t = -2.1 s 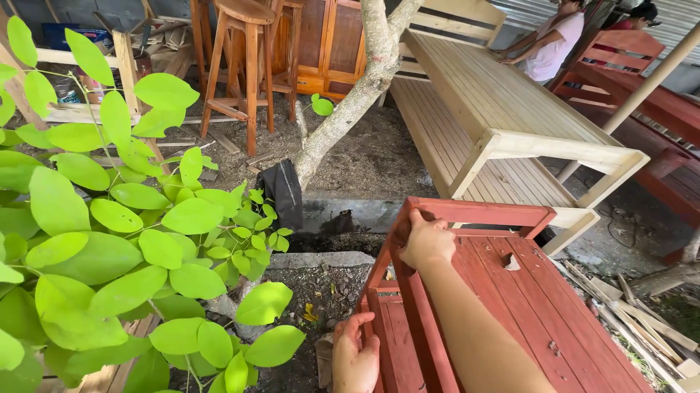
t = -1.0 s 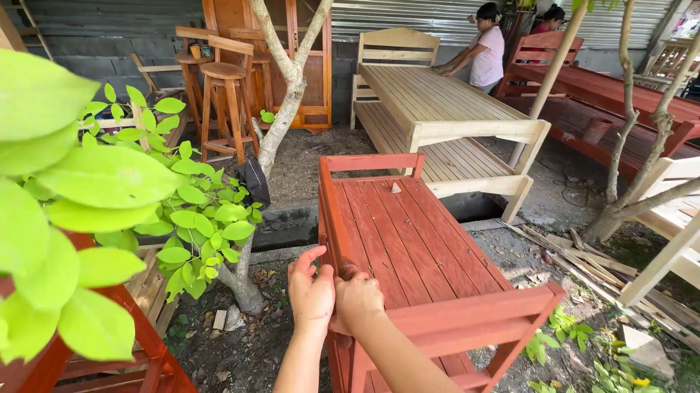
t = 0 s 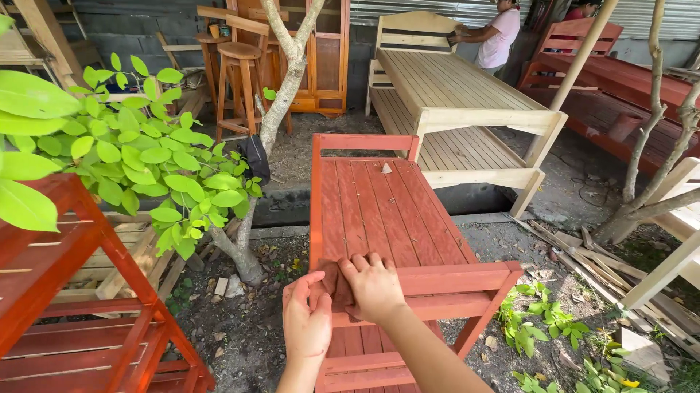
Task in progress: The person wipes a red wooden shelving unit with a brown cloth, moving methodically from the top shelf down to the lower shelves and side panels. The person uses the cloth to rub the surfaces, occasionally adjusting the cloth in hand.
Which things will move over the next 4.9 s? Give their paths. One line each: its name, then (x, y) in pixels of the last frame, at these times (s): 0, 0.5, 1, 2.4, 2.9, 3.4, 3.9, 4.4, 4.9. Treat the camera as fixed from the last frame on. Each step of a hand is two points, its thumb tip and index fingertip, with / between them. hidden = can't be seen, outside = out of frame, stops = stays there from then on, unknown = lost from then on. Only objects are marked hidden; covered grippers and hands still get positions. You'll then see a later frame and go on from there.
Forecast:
brown cloth: (338, 289) (471, 270) (441, 265) (363, 334) (404, 333) (436, 325) (364, 329) (385, 327) (411, 330)
left hand: (323, 294)/(321, 274) (403, 301)/(400, 280) (304, 277)/(301, 256) (368, 278)/(378, 266) stops
right hand: (353, 307)/(345, 260) (480, 296)/(468, 251) (417, 268)/(448, 251) (367, 327)/(381, 335) (387, 321)/(414, 331) (445, 322)/(457, 338) (355, 320)/(362, 328) (385, 323)/(390, 331) (425, 325)/(428, 329)

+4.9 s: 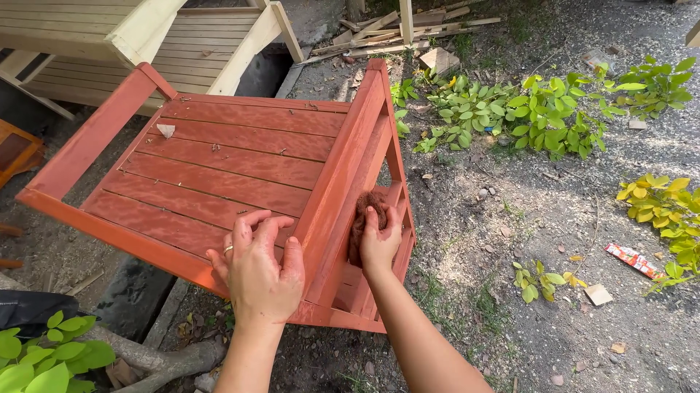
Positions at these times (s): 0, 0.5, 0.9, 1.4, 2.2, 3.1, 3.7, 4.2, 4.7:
brown cloth: (367, 222) (356, 227) (401, 127) (379, 164) (383, 152) (340, 268) (366, 177) (324, 286) (329, 282)
left hand: (295, 242)/(290, 224) (297, 250)/(283, 219) (322, 195)/(307, 170) (314, 182)/(305, 158) (294, 189)/(285, 168) (269, 251)/(253, 227) (263, 253)/(250, 231) (252, 235)/(235, 209) (264, 232)/(251, 209)
right hand: (371, 204)/(374, 204) (358, 215)/(364, 214) (398, 123)/(408, 126) (373, 172)/(377, 170) (372, 191)/(364, 178) (340, 329)/(313, 301) (372, 204)/(352, 192) (325, 331)/(302, 305) (333, 328)/(305, 305)

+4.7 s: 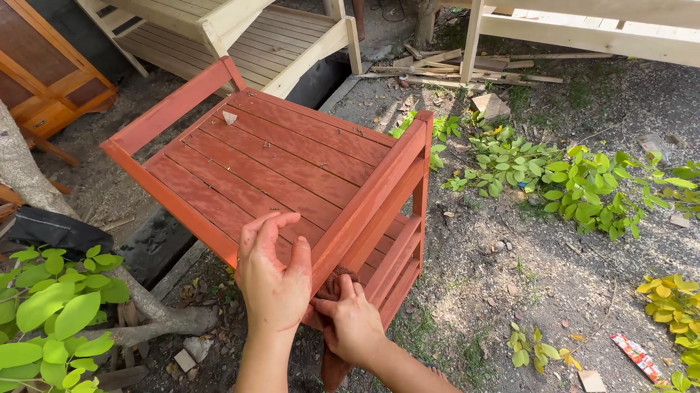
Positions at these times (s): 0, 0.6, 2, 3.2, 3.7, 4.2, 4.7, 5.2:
brown cloth: (337, 293) (347, 275) (422, 156) (292, 269) (413, 139) (435, 126) (384, 142) (260, 293)
left hand: (301, 239)/(295, 218) (309, 229)/(305, 208) (363, 194)/(357, 176) (325, 384)/(300, 365) (372, 246)/(354, 233) (377, 218)/(362, 207) (354, 286)/(336, 277) outside
right hand: (330, 335)/(311, 307) (336, 324)/(327, 286) (430, 157)/(436, 150) (302, 305)/(291, 303) (416, 151)/(414, 146) (439, 108)/(439, 95) (385, 153)/(368, 127) (248, 344)/(222, 314)

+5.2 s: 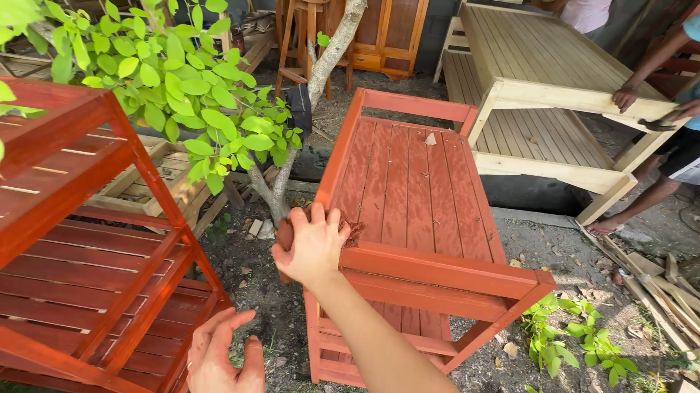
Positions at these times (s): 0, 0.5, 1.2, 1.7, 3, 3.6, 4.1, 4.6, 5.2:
brown cloth: (317, 235) (371, 251) (352, 245) (344, 269) (335, 251) (345, 257) (352, 255) (345, 265) (304, 270)
left hand: (254, 341)/(249, 318) (280, 298)/(279, 276) (258, 321)/(257, 300) (252, 319)/(255, 297) (273, 289)/(273, 269) (266, 272)/(266, 252) (280, 271)/(278, 251) (280, 267)/(281, 247) (237, 287)/(235, 267)
right hand: (280, 247)/(292, 218) (366, 277)/(360, 257) (332, 273)/(329, 249) (321, 302)/(312, 291) (316, 229)/(335, 209) (324, 233)/(339, 219) (328, 231)/(347, 215) (330, 261)/(337, 234) (309, 246)/(315, 227)

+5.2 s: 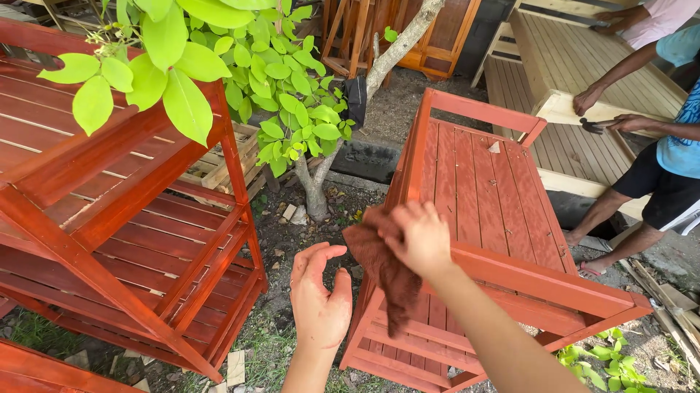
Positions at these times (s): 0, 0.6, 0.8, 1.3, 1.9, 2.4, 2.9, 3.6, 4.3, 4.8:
brown cloth: (385, 262) (388, 293) (384, 310) (385, 309) (396, 277) (388, 278) (387, 265) (384, 293) (381, 304) (400, 321)
left hand: (341, 271)/(340, 251) (322, 318)/(324, 300) (306, 328)/(309, 308) (341, 332)/(331, 313) (370, 271)/(361, 259) (358, 269)/(361, 256) (357, 270)/(360, 256) (347, 265)/(356, 257) (364, 311)/(377, 303) (389, 324)/(392, 312)
right hand: (391, 239)/(399, 221) (362, 302)/(351, 290) (365, 313)/(351, 304) (335, 326)/(338, 323) (421, 260)/(434, 265) (382, 274)/(391, 265) (378, 257)/(389, 255) (360, 289)/(382, 267) (376, 317)/(387, 305) (409, 321)/(411, 314)

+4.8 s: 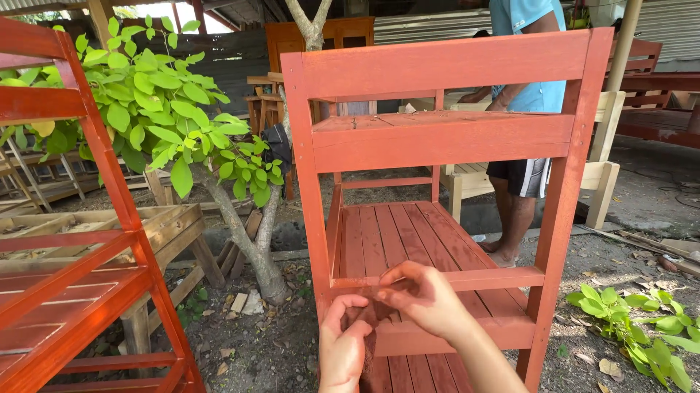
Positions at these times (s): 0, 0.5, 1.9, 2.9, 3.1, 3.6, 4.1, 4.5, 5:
brown cloth: (377, 306) (353, 263) (354, 288) (388, 315) (382, 298) (520, 305) (367, 292) (463, 315) (540, 311)
left hand: (367, 324)/(365, 303) (335, 270)/(330, 244) (314, 298)/(312, 280) (330, 310)/(326, 291) (314, 316)/(309, 297) (365, 300)/(370, 277) (338, 271)/(344, 246) (374, 296)/(387, 271) (435, 278)/(427, 267)
right hand: (388, 297)/(389, 290) (359, 229)/(374, 219) (357, 294)/(347, 278) (370, 299)/(352, 298) (361, 265)/(349, 245) (521, 303)/(504, 259) (327, 305)/(329, 269) (464, 287)/(447, 256) (547, 289)/(532, 267)

